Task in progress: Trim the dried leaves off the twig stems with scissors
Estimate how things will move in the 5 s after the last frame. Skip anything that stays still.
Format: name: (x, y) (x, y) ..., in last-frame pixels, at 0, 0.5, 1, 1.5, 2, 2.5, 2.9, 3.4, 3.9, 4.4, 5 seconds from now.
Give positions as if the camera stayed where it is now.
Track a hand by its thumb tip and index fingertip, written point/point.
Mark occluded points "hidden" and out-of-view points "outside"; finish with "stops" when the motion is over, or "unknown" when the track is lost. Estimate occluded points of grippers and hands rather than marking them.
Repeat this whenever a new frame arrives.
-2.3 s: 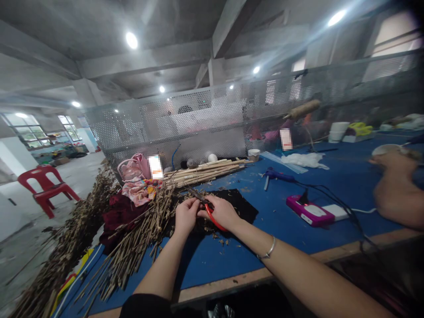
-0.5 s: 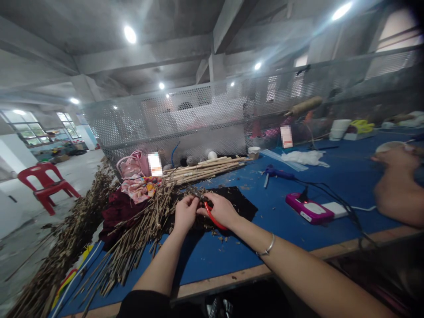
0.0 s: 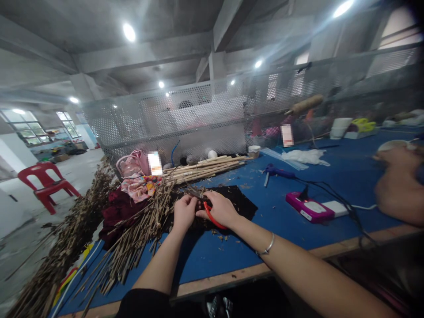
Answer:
red and yellow handled scissors: (204, 202) (204, 202) (204, 202) (205, 202) (207, 200) (208, 201) (212, 194) (211, 192) (214, 197) stops
long dried twig: hidden hidden hidden hidden hidden (155, 191) (190, 196) (191, 197) (195, 190) stops
left hand: (197, 197)/(199, 202) (196, 197)/(199, 200) (196, 197)/(199, 201) (195, 198)/(195, 202) (158, 203)/(158, 204) (159, 195)/(159, 191) (193, 193)/(192, 196) (173, 184)/(181, 186) (176, 185)/(185, 185) (171, 184)/(178, 185) (178, 186)/(178, 185)
right hand: (197, 213)/(203, 197) (198, 210)/(202, 198) (198, 212)/(203, 199) (200, 208)/(203, 198) (201, 208)/(203, 197) (201, 209)/(202, 197) (205, 200)/(207, 191) (205, 204)/(204, 195) (210, 208)/(205, 195) stops

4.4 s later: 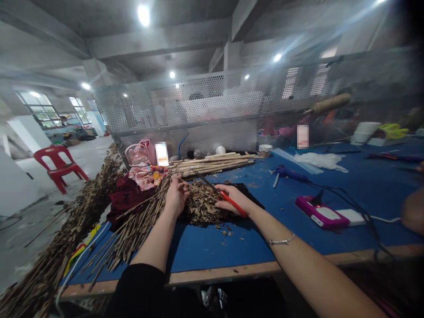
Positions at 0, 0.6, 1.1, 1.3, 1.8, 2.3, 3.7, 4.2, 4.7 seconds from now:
red and yellow handled scissors: (221, 192) (220, 191) (226, 181) (228, 180) (231, 180) (232, 181) (230, 180) (227, 181) (232, 180)
long dried twig: (199, 183) (199, 182) (216, 192) (218, 192) (219, 191) (218, 190) (218, 191) (221, 187) (223, 186)
left hand: (178, 175)/(185, 176) (185, 178)/(185, 177) (220, 199)/(217, 194) (218, 197)/(217, 202) (219, 196)/(221, 202) (217, 196)/(221, 192) (214, 192)/(216, 198) (204, 188)/(202, 186) (196, 186)/(199, 187)
right hand: (216, 205)/(211, 194) (215, 203)/(212, 194) (214, 188)/(217, 180) (218, 182)/(219, 180) (219, 183)/(221, 178) (220, 182)/(224, 178) (218, 183)/(223, 179) (215, 187)/(218, 180) (220, 184)/(222, 177)

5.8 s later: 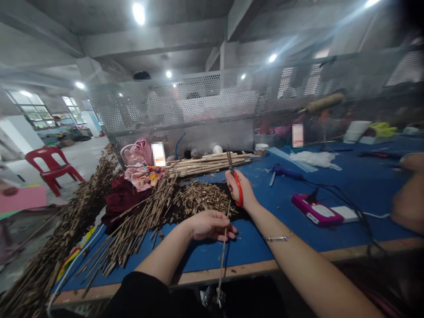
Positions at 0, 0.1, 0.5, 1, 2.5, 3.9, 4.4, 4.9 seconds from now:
red and yellow handled scissors: (234, 176) (234, 176) (226, 180) (216, 188) (215, 193) stops
long dried twig: (225, 237) (225, 240) (223, 224) (218, 219) stops
left hand: (231, 221)/(227, 224) (229, 212)/(226, 216) (219, 199)/(217, 204) (211, 193)/(209, 196) (215, 197)/(211, 199) (213, 195)/(211, 198) (211, 193)/(210, 197) (212, 193)/(213, 198)

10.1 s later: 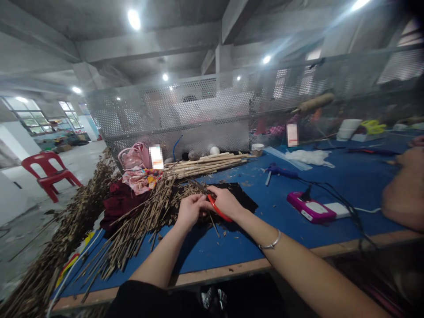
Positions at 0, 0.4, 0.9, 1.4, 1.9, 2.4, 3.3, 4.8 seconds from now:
red and yellow handled scissors: (209, 197) (208, 197) (208, 198) (208, 197) (207, 198) (207, 198) (231, 201) (214, 204)
long dried twig: (211, 217) (210, 216) (210, 217) (211, 217) (211, 219) (210, 218) (187, 218) (205, 207)
left hand: (208, 195)/(209, 202) (206, 194)/(207, 200) (207, 195)/(208, 201) (206, 194)/(207, 199) (204, 194)/(206, 199) (204, 194)/(206, 199) (182, 199)/(186, 204) (208, 201)/(205, 196)
right hand: (202, 204)/(205, 193) (201, 204)/(205, 197) (202, 206)/(204, 194) (202, 206)/(206, 196) (200, 209)/(204, 191) (202, 206)/(205, 198) (224, 203)/(227, 192) (205, 212)/(207, 195)

